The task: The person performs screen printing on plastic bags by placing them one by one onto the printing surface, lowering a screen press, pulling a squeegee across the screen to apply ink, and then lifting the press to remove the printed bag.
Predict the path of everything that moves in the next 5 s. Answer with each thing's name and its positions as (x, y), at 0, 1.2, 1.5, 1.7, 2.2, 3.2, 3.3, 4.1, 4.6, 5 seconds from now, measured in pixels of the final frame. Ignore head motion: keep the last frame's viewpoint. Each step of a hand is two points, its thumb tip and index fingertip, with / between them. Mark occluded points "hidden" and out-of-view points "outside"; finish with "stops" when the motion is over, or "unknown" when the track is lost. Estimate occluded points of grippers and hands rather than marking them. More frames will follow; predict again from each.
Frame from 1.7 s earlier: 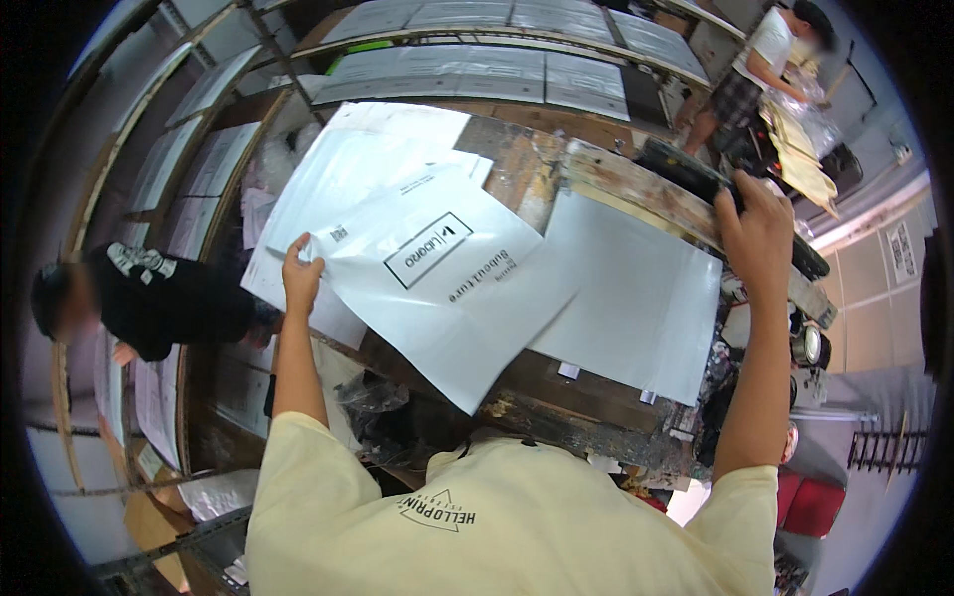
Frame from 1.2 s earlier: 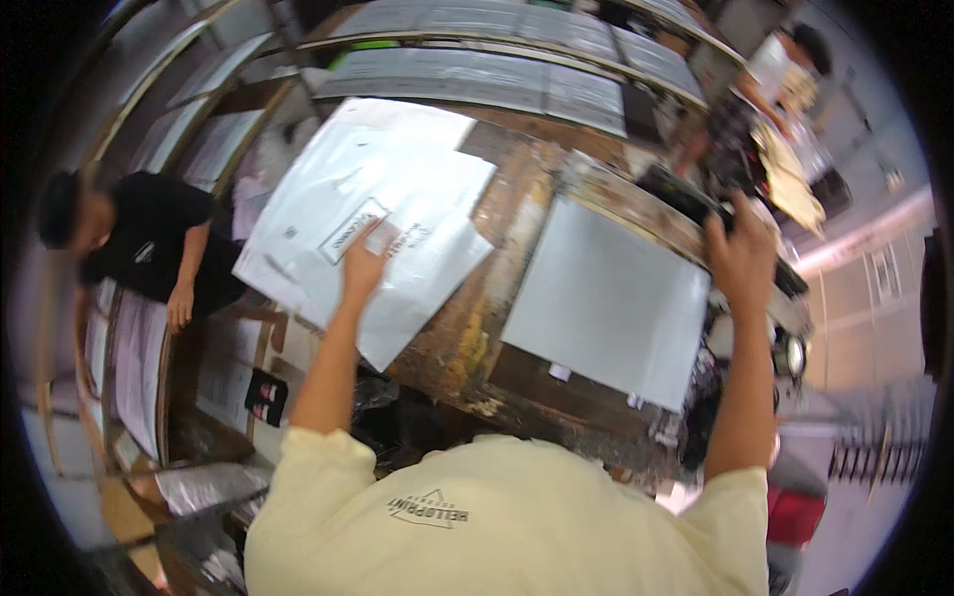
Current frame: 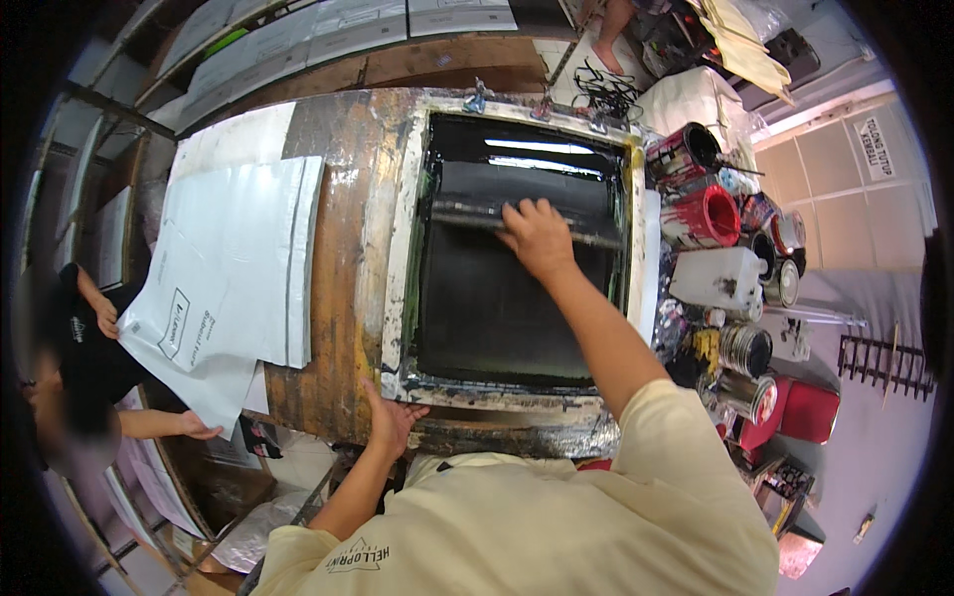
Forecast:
wooden screen printing frame: (514, 256) (569, 331) (545, 297) (574, 254) (607, 232) (503, 313) (522, 305) (514, 256) (518, 260) (542, 293)
black squeegee: (525, 223) (593, 332) (623, 263) (647, 196) (680, 158) (534, 339) (536, 353) (523, 220) (531, 180) (527, 384)
white plastic bag: (523, 299) (523, 299) (523, 299) (523, 299) (520, 287) (255, 310) stops
left hand: (360, 377)/(411, 375) (286, 377)/(385, 328) (462, 393)/(425, 347) (466, 391)/(421, 349) (374, 346)/(360, 317) (305, 399)/(374, 343) (306, 396)/(382, 350) (354, 373)/(397, 366) (339, 391)/(389, 382) (319, 391)/(389, 369)
right hand: (505, 236)/(507, 213) (535, 342)/(578, 318) (565, 262)/(616, 218) (588, 191)/(637, 165) (610, 130)/(658, 105) (520, 356)/(550, 309) (518, 367)/(538, 333) (500, 233)/(504, 210) (501, 192)/(513, 179) (501, 385)/(523, 362)

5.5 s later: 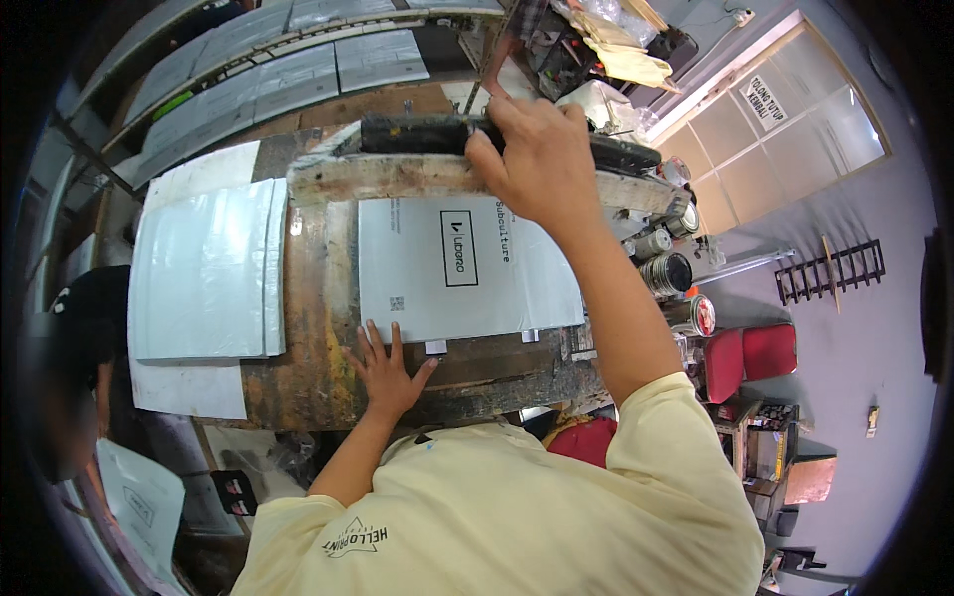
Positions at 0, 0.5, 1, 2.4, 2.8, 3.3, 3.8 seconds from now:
wooden screen printing frame: (484, 167) (498, 129) (467, 150) (450, 243) (451, 243) (449, 236) (463, 198)
black squeegee: (510, 143) (512, 89) (500, 119) (458, 263) (452, 164) (476, 299) (492, 179)
white plastic bag: (470, 265) (484, 226) (413, 267) (231, 255) stops
left hand: (431, 361)/(388, 324) (424, 316)/(402, 292) (295, 322)/(279, 296) (329, 354)/(370, 358) (323, 363)/(366, 360) (318, 351)/(371, 341) (421, 350)/(381, 309)
right hand: (471, 140)/(498, 132) (466, 86)/(494, 90) (473, 116)/(497, 110) (441, 281)/(438, 255) (433, 170)/(441, 162) (454, 299)/(466, 283) (463, 187)/(487, 165)

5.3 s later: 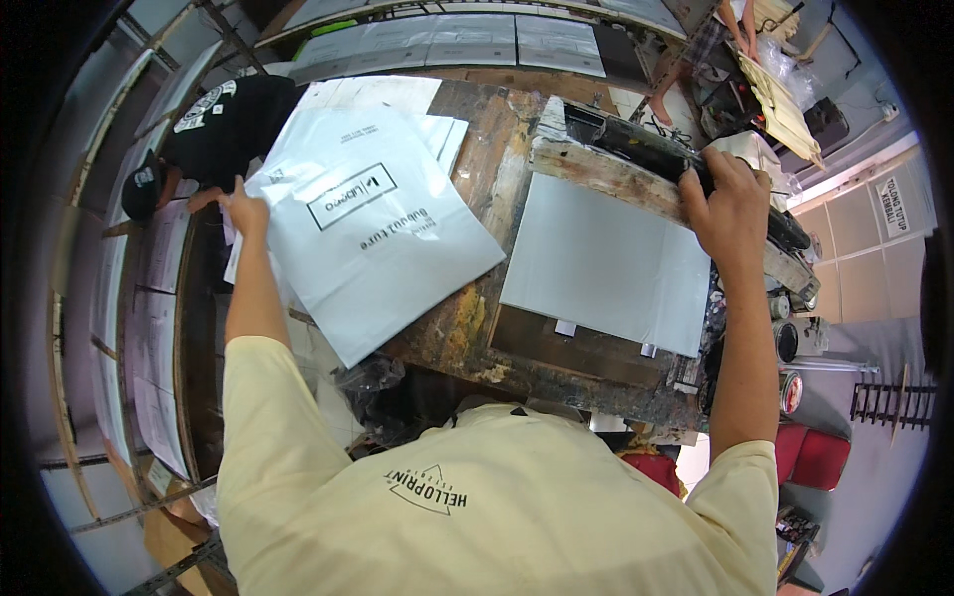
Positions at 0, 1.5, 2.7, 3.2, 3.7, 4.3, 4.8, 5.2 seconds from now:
wooden screen printing frame: (663, 186) (664, 202) (611, 244) (647, 232) (694, 178) (695, 149) (690, 168) (676, 183)
black squeegee: (701, 179) (697, 202) (628, 171) (637, 306) (721, 162) (722, 124) (719, 147) (707, 178)
white plastic bag: (373, 231) (419, 222) (419, 222) hidden hidden hidden hidden hidden
white plastic bag: (608, 265) (608, 265) (608, 265) (608, 265) (608, 265) (608, 265) (633, 248) (489, 260)
left hand: (258, 195)/(246, 176) (553, 284)/(576, 236) (461, 302)/(488, 324) (461, 271)/(520, 292) (557, 344)/(531, 293) (558, 344)/(524, 297) (571, 260)/(571, 235) (356, 230)/(356, 205)
right hand: (685, 170)/(704, 158) (664, 202)/(689, 184) (609, 170)/(616, 164) (612, 302)/(631, 287) (696, 149)/(713, 145) (700, 111)/(715, 106) (697, 139)/(714, 137) (687, 169)/(707, 169)

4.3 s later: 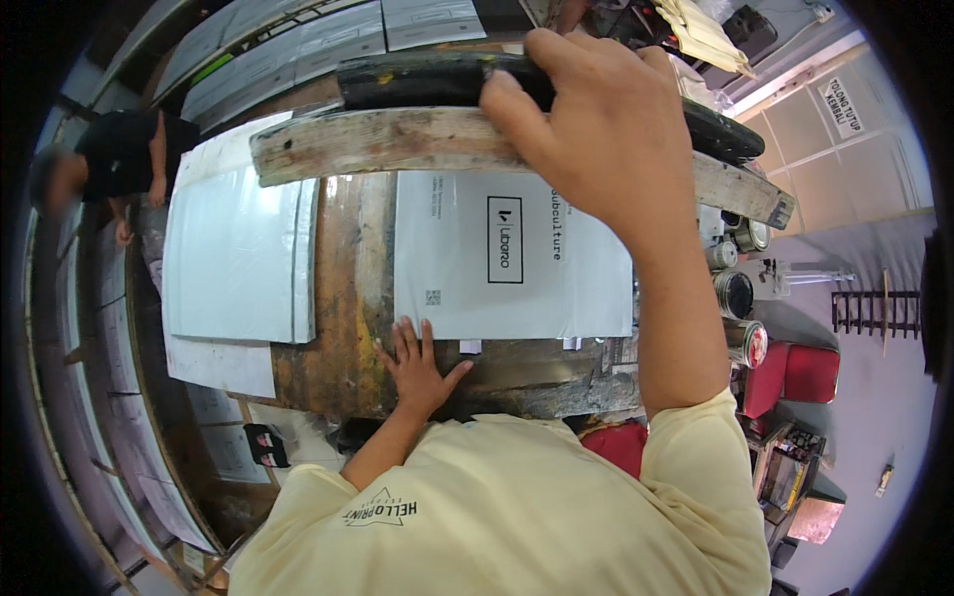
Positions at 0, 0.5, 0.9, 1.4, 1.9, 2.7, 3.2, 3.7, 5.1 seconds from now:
wooden screen printing frame: (514, 146) (523, 167) (509, 193) (524, 196) (501, 230) (502, 232) (509, 233) (480, 193) hidden
black squeegee: (555, 89) (563, 124) (554, 173) (568, 178) (508, 339) (513, 142) (516, 320) (541, 186) hidden
white plastic bag: (513, 253) (521, 240) (380, 287) (276, 276) (273, 279) (273, 279) (273, 279) (273, 279) hidden
white plastic bag: hidden hidden (465, 328) (465, 328) (465, 328) (465, 328) (465, 328) (465, 328) (310, 347)
left hand: (468, 361)/(419, 321) (437, 291)/(428, 264) (243, 309)/(236, 282) (239, 247)/(224, 230) (357, 336)/(417, 339) (359, 351)/(404, 349) (346, 349)/(408, 346) (464, 354)/(421, 309) (264, 287)/(247, 263)
right hand: (505, 86)/(541, 61) (516, 128)/(556, 107) (515, 174)/(555, 157) (528, 188)/(568, 128) (488, 352)/(492, 330) (485, 148)/(496, 137) (489, 321)/(506, 302) (509, 201)/(539, 176) (542, 134)/(574, 136)

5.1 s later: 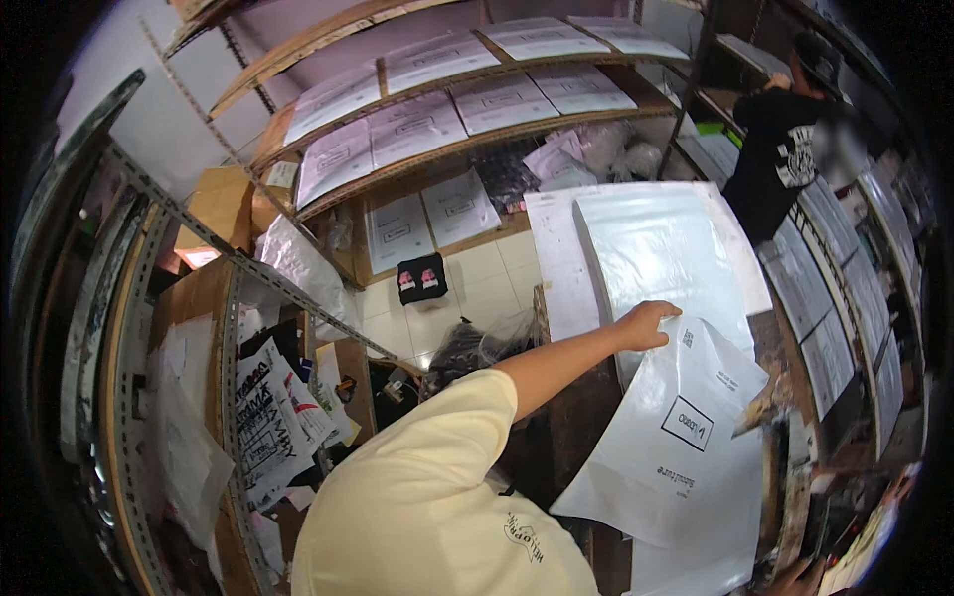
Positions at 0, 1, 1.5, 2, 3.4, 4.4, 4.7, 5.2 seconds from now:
wooden screen printing frame: hidden (792, 487) (779, 495) (776, 496) (774, 515) (712, 518) stops
black squeegee: hidden hidden hidden hidden (788, 551) (642, 548) (733, 512) (749, 507)
white plastic bag: (668, 435) (611, 336) (611, 336) (611, 336) (611, 336) hidden hidden hidden
left hand: (664, 339)/(678, 314) (590, 502)/(596, 493) (552, 498)/(583, 484) (547, 496)/(581, 479) (562, 502)/(565, 477) (632, 441)/(612, 467) (620, 442)/(606, 464) (616, 440)/(600, 468)
right hand: (814, 553)/(808, 563) (808, 556)/(809, 562) (800, 552)/(810, 551) (797, 551)/(809, 549) (789, 553)/(805, 556) (624, 537)/(650, 531) (724, 499)/(741, 496) (746, 490)/(753, 495)

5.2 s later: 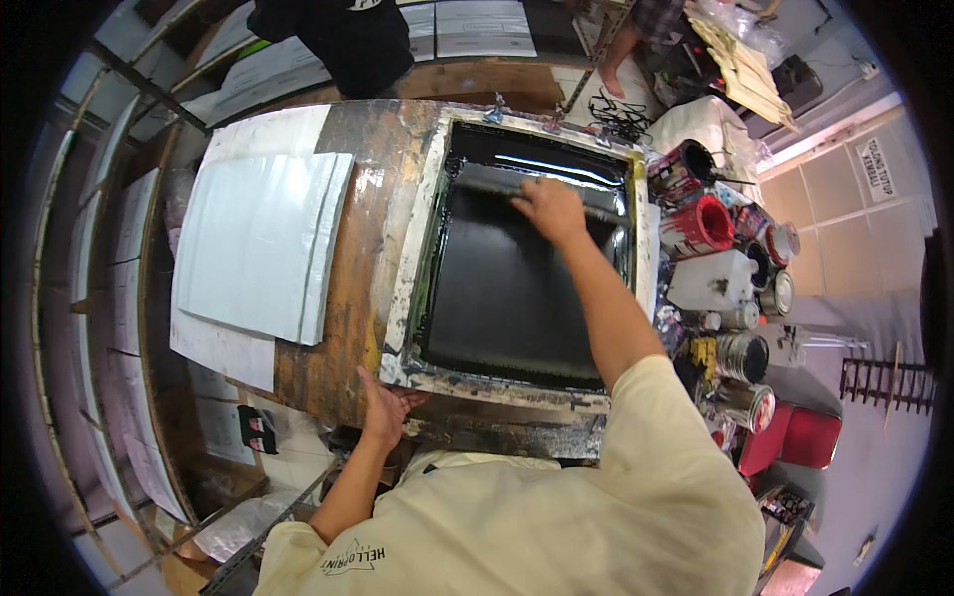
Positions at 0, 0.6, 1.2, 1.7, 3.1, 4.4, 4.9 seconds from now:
wooden screen printing frame: (522, 256) (545, 264) (557, 200) (557, 179) (527, 255) (523, 273) (527, 245)
black squeegee: (543, 201) (588, 268) (616, 149) (623, 139) (518, 361) (541, 342) (580, 227)
white plastic bag: (512, 289) (512, 289) (512, 289) (509, 284) (291, 213) (291, 213) hidden
left hand: (356, 369)/(406, 374) (322, 339)/(406, 289) (473, 382)/(439, 336) (367, 315)/(359, 284) (370, 351)/(417, 359) (315, 361)/(401, 346) (477, 388)/(438, 336)
right hand: (514, 202)/(529, 192) (548, 268)/(579, 243) (564, 135)/(608, 115) (561, 127)/(606, 119) (495, 381)/(498, 354) (517, 346)/(536, 320) (528, 226)/(566, 197)

